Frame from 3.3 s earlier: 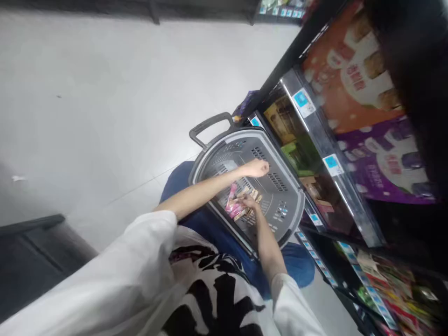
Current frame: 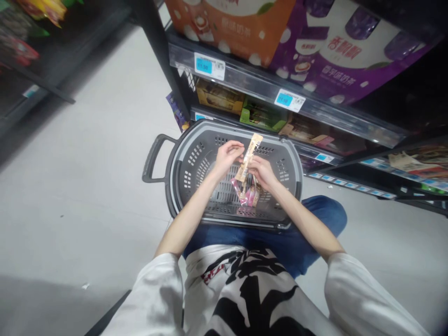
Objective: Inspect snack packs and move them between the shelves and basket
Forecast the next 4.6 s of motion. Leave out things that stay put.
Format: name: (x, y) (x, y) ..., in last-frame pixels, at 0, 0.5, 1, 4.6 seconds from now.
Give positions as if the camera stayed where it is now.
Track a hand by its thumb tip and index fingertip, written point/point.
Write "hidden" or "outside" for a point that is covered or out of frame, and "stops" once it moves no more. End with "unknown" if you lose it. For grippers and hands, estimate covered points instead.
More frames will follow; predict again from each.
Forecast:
beige snack stick pack: (249, 158) (252, 154) (261, 150) hidden
left hand: (246, 150)/(243, 147) (251, 162)/(254, 155) (250, 154)/(246, 153) (243, 152)/(246, 156)
right hand: (247, 165)/(245, 159) (253, 154)/(254, 153) (259, 149)/(254, 163) (257, 178)/(261, 165)

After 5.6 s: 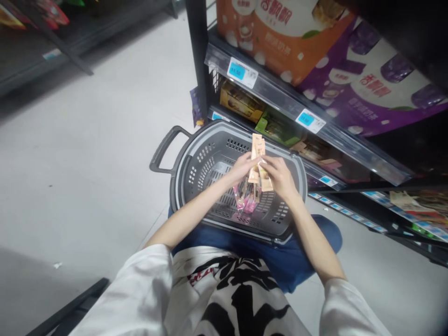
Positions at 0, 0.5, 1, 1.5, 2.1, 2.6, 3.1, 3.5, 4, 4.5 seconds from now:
beige snack stick pack: (255, 159) (260, 156) (261, 161) (260, 158) (258, 156) (256, 163) (248, 172) (249, 159) (250, 161) (255, 160)
beige snack stick pack: (264, 168) (267, 165) (273, 164) (273, 163) (274, 163) (273, 166) (259, 183) (270, 174) (270, 170) (280, 167)
left hand: (262, 158)/(261, 156) (266, 163)/(264, 157) (264, 157)/(266, 160) (262, 158)/(261, 154) (260, 153)/(260, 154) (260, 159)/(263, 151) (256, 152)/(263, 162) (255, 155)/(258, 157) (256, 157)/(259, 158) (262, 178)/(261, 169)
right hand: (265, 170)/(256, 163) (264, 164)/(264, 159) (273, 158)/(271, 158) (271, 158)/(271, 157) (272, 157)/(271, 157) (272, 160)/(272, 158) (258, 170)/(260, 168) (270, 163)/(270, 164) (279, 159)/(272, 157) (292, 164)/(290, 155)

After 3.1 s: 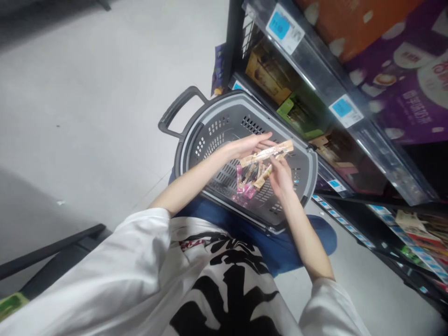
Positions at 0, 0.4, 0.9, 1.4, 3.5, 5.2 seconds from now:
beige snack stick pack: (260, 155) (265, 142) (265, 144) (271, 145) (271, 155) hidden
beige snack stick pack: (269, 170) (282, 163) (285, 159) (295, 158) (277, 161) hidden
left hand: (276, 134)/(279, 148) (273, 139)/(275, 141) (273, 141)/(275, 143) (273, 165)/(274, 156) unknown
right hand: (271, 155)/(273, 154) (286, 152)/(286, 152) (297, 149)/(290, 144) (309, 158)/(310, 148) (275, 156)/(272, 152) (346, 151)/(353, 148)

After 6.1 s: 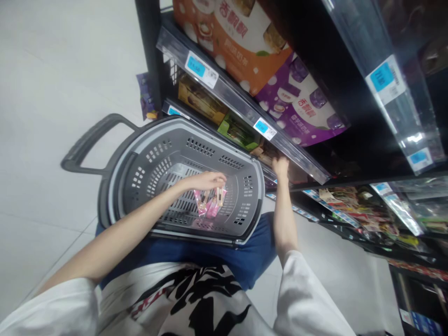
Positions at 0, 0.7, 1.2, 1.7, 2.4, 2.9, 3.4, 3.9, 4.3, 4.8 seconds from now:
beige snack stick pack: hidden hidden hidden (221, 191) (222, 167) (219, 154) (219, 158) (215, 154) stops
beige snack stick pack: hidden hidden hidden (223, 191) (228, 167) (241, 161) (240, 163) (240, 168) (240, 159) (238, 161)
left hand: (226, 185)/(227, 183) (219, 171)/(222, 172) (215, 167)/(218, 169) (213, 167)/(217, 168) (219, 175)/(212, 178) (223, 160)/(221, 157) (220, 150)/(228, 155) (215, 148)/(223, 149) (222, 154)/(225, 154) (229, 167)/(224, 157)

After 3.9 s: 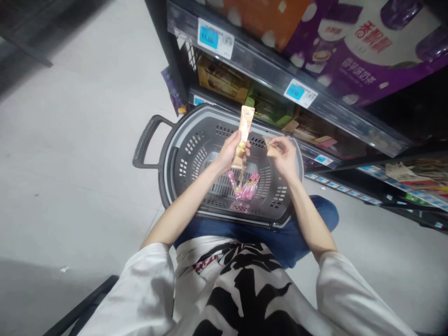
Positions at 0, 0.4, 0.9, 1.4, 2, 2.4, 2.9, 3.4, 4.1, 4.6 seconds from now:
beige snack stick pack: (243, 137) (244, 140) (242, 139) (239, 136) (242, 139) (243, 141) (245, 141) (256, 145) (272, 142) (276, 137)
beige snack stick pack: (272, 148) (270, 139) (268, 141) (276, 141) (278, 148) (322, 131) hidden hidden hidden hidden
left hand: (242, 130)/(250, 131) (250, 136)/(254, 135) (258, 149)/(253, 139) (246, 150)/(255, 145) (252, 141)/(253, 148) (253, 143)/(254, 150) (254, 143)/(255, 150) (258, 147)/(256, 150) (258, 159)/(258, 144) (256, 142)/(256, 145)
right hand: (264, 146)/(269, 145) (266, 149)/(264, 146) (274, 144)/(271, 137) (270, 143)/(274, 133) (282, 136)/(271, 142) (325, 128)/(328, 131) (322, 128)/(328, 127) (271, 141)/(266, 143) (283, 132)/(282, 133) (282, 132)/(286, 136)

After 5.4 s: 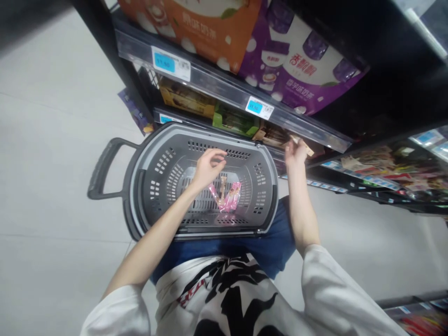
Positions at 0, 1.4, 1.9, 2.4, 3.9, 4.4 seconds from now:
beige snack stick pack: (223, 188) (223, 188) (223, 188) (224, 187) (246, 156) (246, 158)
left hand: (225, 162)/(227, 155) (214, 159)/(219, 152) (212, 159)/(216, 152) (212, 160)/(218, 156) (238, 171)/(239, 172) (238, 169)/(239, 177)
right hand: (299, 139)/(299, 138) (220, 178)/(222, 179) unknown

